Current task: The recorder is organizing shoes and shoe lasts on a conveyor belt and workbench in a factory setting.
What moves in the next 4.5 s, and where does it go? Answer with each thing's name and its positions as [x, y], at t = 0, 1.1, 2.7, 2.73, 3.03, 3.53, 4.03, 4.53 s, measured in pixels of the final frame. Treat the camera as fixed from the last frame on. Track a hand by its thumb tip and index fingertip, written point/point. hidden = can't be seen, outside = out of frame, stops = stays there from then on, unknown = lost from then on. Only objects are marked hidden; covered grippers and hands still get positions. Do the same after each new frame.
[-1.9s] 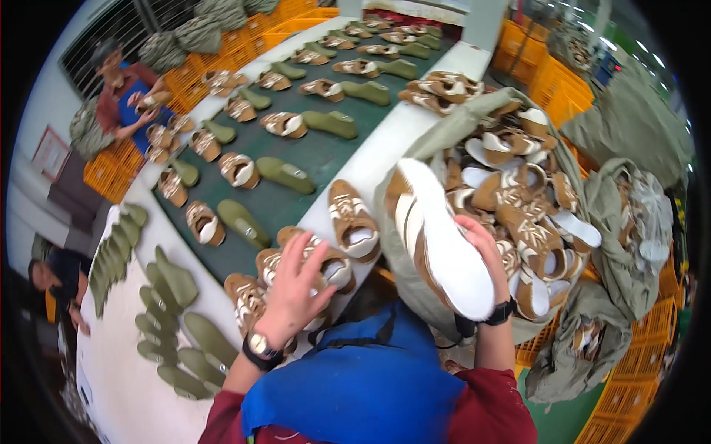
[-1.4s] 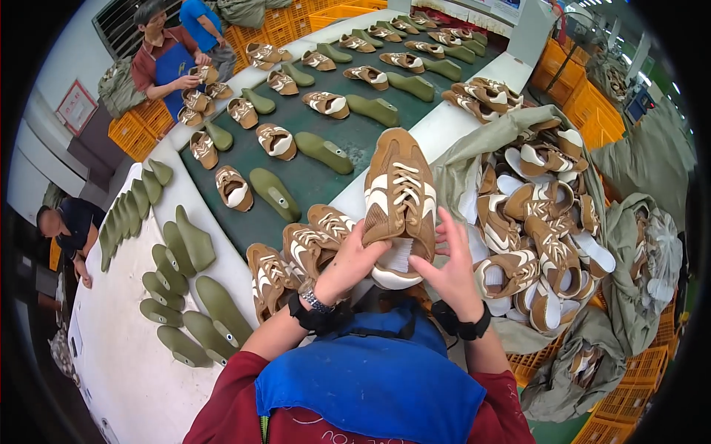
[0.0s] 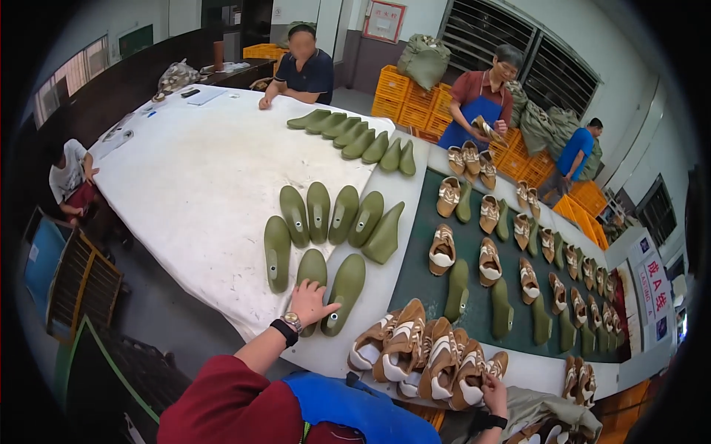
left hand: [336, 307]/[323, 288] [329, 303]/[317, 296] [342, 302]/[323, 297] [343, 302]/[324, 297] [347, 300]/[328, 295] [348, 301]/[328, 296] [336, 306]/[331, 288] [337, 310]/[342, 291]
right hand: [483, 386]/[486, 377] [418, 435]/[417, 420] [405, 376]/[403, 361] [402, 374]/[398, 360] [386, 376]/[377, 362] [399, 385]/[389, 375] [406, 418]/[405, 410] outside/[362, 443]

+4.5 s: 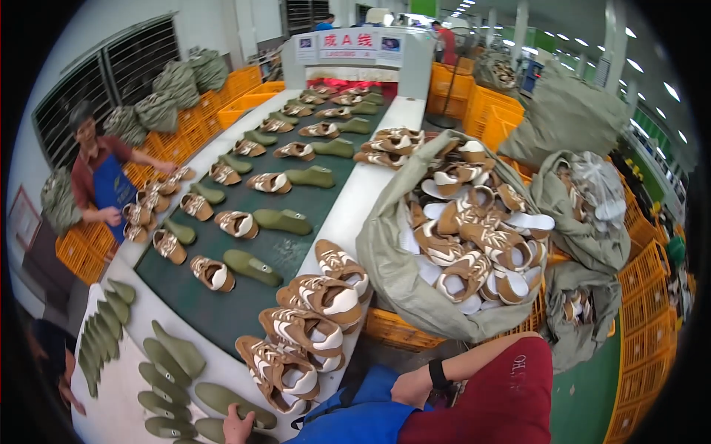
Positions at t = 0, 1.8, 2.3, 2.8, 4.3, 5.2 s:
green shoe last: [233, 404] [233, 404] [233, 404] [240, 394] [199, 331] [199, 331]
green shoe last: [214, 430] [214, 430] [214, 430] [214, 430] [228, 433] [238, 432]
brown and white sneaker upper: [278, 367] [278, 367] [278, 367] [278, 367] [278, 367] [264, 381]
left hand: [253, 414]/[235, 404] [269, 420]/[244, 404] [269, 419]/[248, 404] [243, 405]/[232, 395] [266, 426]/[249, 418] [273, 395]/[255, 386]
right hand: [405, 414]/[395, 405] [418, 423]/[414, 413] [422, 422]/[411, 414] [409, 402]/[412, 394] [322, 378]/[311, 368] [292, 394]/[278, 380]

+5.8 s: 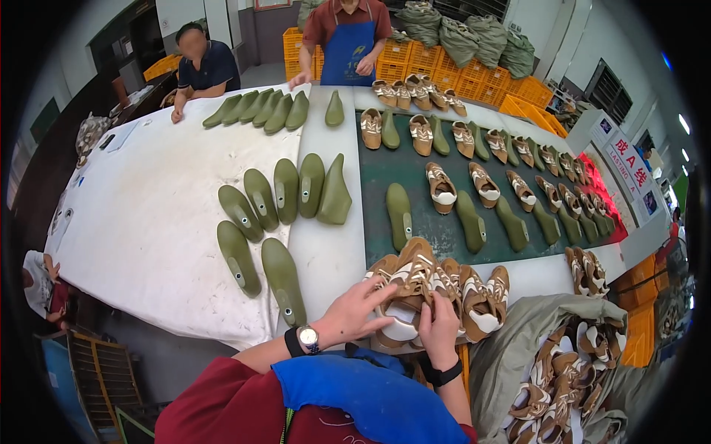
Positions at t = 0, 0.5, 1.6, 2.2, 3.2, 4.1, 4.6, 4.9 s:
green shoe last: [239, 258] [239, 258] [239, 258] [239, 258] [260, 293] [301, 276] stops
brown and white sneaker upper: [409, 289] [404, 261] [392, 185] stops
brown and white sneaker upper: [379, 277] [379, 277] [379, 277] [372, 291] [373, 295] [378, 291] [381, 289] [367, 288]
brown and white sneaker upper: [448, 283] [448, 283] [448, 283] [448, 283] [448, 283] [448, 283] [440, 300] [426, 304]
brown and white sneaker upper: [417, 305] [417, 305] [417, 305] [417, 305] [417, 305] [417, 305] [414, 298] [393, 298]
left hand: [388, 318]/[389, 287] [386, 316]/[388, 297] [406, 275]/[425, 254] outside [264, 307]/[258, 291] [354, 333]/[367, 309] [385, 337]/[404, 319] [377, 339]/[378, 328]
right hand: [426, 307]/[430, 294] [425, 318]/[432, 300] [429, 396]/[434, 394] [356, 330]/[353, 321] [387, 350]/[384, 344] [409, 349]/[409, 343] [432, 335]/[440, 327] [412, 338]/[420, 330]

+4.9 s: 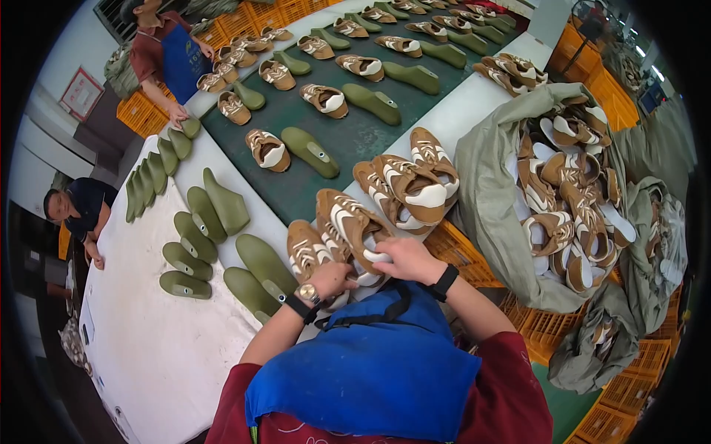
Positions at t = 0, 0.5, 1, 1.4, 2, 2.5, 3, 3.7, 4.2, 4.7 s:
brown and white sneaker upper: [355, 231] [358, 230] [364, 229] [394, 218] stops
brown and white sneaker upper: [548, 233] [548, 233] [548, 233] [548, 233] [560, 202] [343, 212] [324, 224] [332, 242] [329, 244] [339, 245]
left hand: [356, 287]/[351, 276] [355, 287]/[349, 278] [357, 287]/[351, 274] [347, 293]/[345, 273] [348, 289]/[345, 269] [355, 241]/[330, 195] [337, 245]/[289, 205] [346, 267]/[341, 259] [352, 276]/[345, 274] [339, 278]/[334, 262]
right hand: [377, 266]/[379, 252] [382, 258]/[384, 245] [391, 259]/[390, 242] [510, 223]/[512, 218] [580, 245]/[566, 225] [383, 289]/[399, 274] [367, 237]/[360, 212] [362, 266]/[345, 247] [364, 268]/[350, 254] [375, 271]/[349, 257]

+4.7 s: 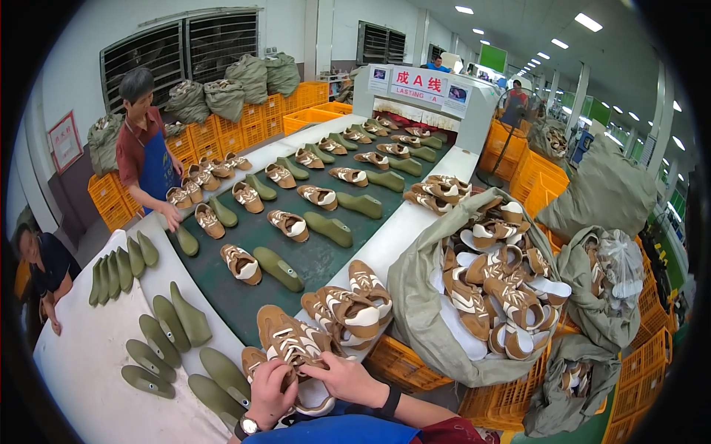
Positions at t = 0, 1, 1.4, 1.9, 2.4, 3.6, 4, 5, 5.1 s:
green shoe last: [227, 376] [227, 376] [227, 376] [228, 377] [227, 375] [249, 291] stops
brown and white sneaker upper: [293, 355] [294, 357] [280, 370] [297, 338] [303, 336] [300, 322] [262, 344] [214, 286] [215, 286]
left hand: [295, 381]/[290, 368] [296, 378]/[290, 367] [288, 377]/[278, 369] [258, 395]/[239, 380] [225, 379]/[218, 369] [276, 336]/[270, 309] [299, 382]/[289, 371] [230, 308]/[224, 300] [230, 308]/[223, 299]
right hand: [325, 376]/[302, 365] [328, 376]/[310, 369] [322, 404]/[314, 389] [329, 374]/[331, 362] [337, 373]/[341, 361] [323, 359]/[328, 347] [299, 378]/[295, 365] [348, 367]/[351, 361] [348, 368]/[350, 362]

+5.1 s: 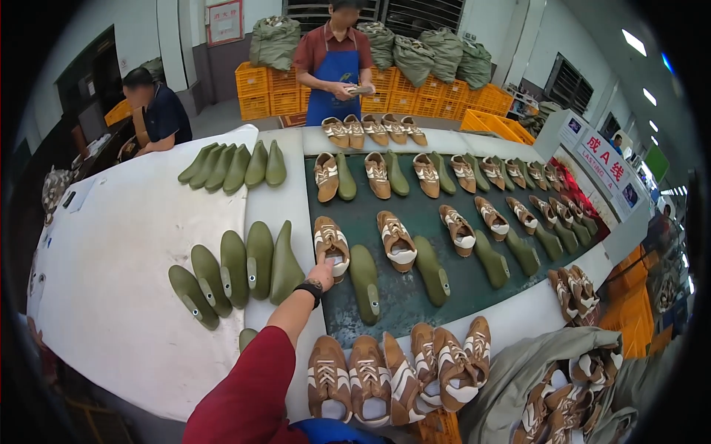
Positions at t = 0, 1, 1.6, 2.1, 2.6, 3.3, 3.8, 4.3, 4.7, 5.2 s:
brown and white sneaker upper: [331, 248] [342, 237] stops
right hand: [411, 422]/[417, 417] outside outside outside outside outside outside outside outside outside

